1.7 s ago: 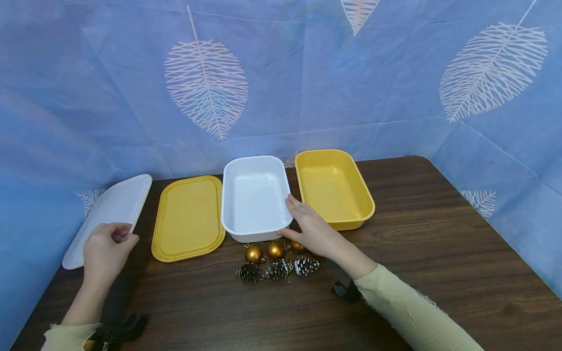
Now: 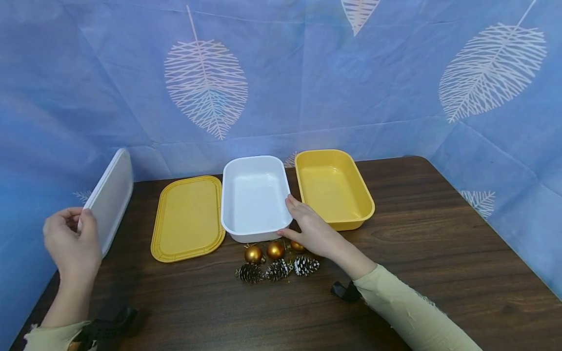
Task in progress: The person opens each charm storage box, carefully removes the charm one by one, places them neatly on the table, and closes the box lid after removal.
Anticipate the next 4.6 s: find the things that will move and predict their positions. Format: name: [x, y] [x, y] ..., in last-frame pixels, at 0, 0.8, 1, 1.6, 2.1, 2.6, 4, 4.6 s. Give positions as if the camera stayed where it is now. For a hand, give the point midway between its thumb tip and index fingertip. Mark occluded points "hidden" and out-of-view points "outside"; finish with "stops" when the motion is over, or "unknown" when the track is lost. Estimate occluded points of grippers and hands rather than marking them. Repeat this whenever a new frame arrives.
white plastic lid: [112, 201] [109, 200] [114, 198] [132, 192] [150, 185] [166, 181] [228, 181] [236, 175]
left hand: [92, 212] [77, 210] [77, 207] [92, 203] [106, 200] [120, 199] [180, 199] [186, 195]

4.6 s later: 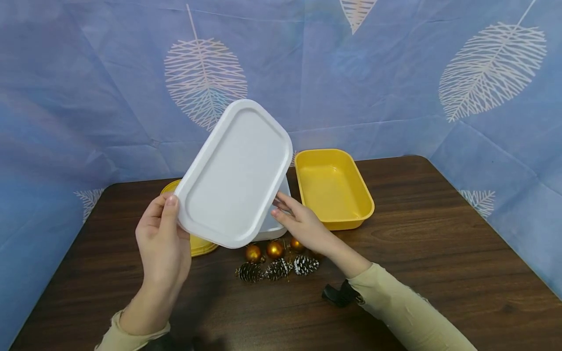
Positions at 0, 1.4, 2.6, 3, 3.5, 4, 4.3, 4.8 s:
white plastic lid: [235, 174] [252, 186] [256, 188] [256, 190] stops
left hand: [186, 193] [216, 206] [226, 211] [227, 211] [228, 214] [228, 215] [228, 216] [220, 211]
right hand: [278, 200] [296, 186] [296, 182] [296, 184] [292, 189] stops

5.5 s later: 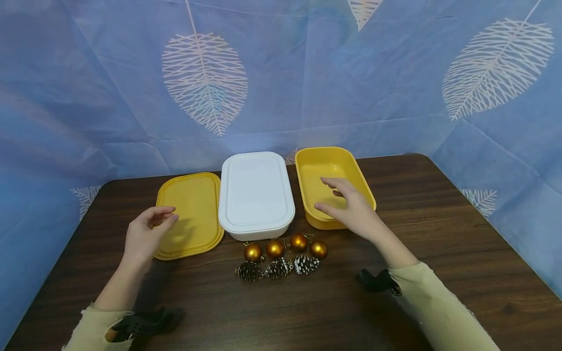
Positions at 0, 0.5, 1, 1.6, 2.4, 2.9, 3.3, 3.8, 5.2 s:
yellow plastic lid: [188, 214] [188, 214] [188, 214] [187, 216] [183, 216] [183, 212] [182, 209] [184, 208] [183, 173]
left hand: [182, 212] [166, 216] [156, 223] [158, 228] [154, 219] [157, 207] [157, 197] [163, 191] [176, 151]
right hand: [325, 191] [356, 193] [372, 197] stops

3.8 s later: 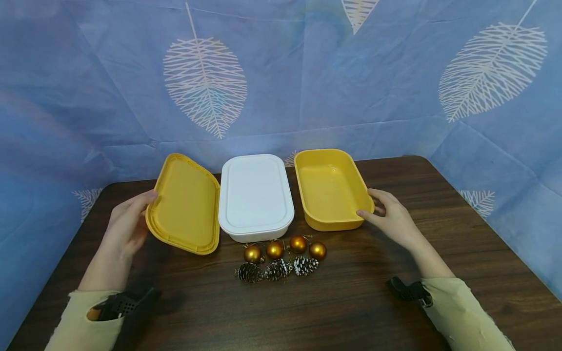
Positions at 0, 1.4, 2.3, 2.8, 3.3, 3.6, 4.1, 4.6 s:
yellow plastic lid: [184, 204] [186, 171] [245, 157] [282, 161] [304, 155] [316, 157] [323, 164] [321, 166]
left hand: [164, 192] [176, 153] [242, 137] [284, 145] [314, 149] [329, 152] [344, 157] [342, 168]
right hand: [370, 201] [367, 198] [330, 194] [318, 176] [319, 158] [329, 156] [351, 153] [352, 159]

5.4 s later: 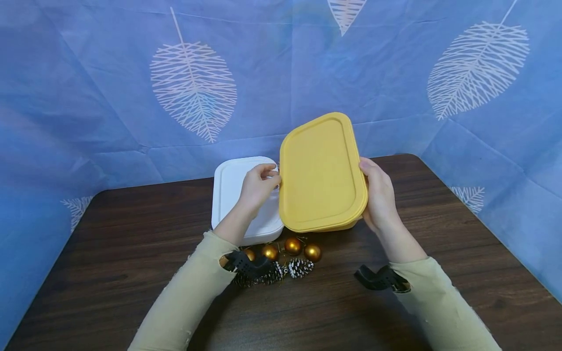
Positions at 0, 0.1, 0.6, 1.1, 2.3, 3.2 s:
yellow plastic lid: [322, 173] [323, 174] [329, 176] [330, 174] [326, 184] [325, 188]
left hand: [285, 172] [287, 173] [292, 173] [297, 177] [306, 186] [311, 191]
right hand: [361, 158] [363, 159] [372, 163] [372, 165] [364, 177] [361, 183]

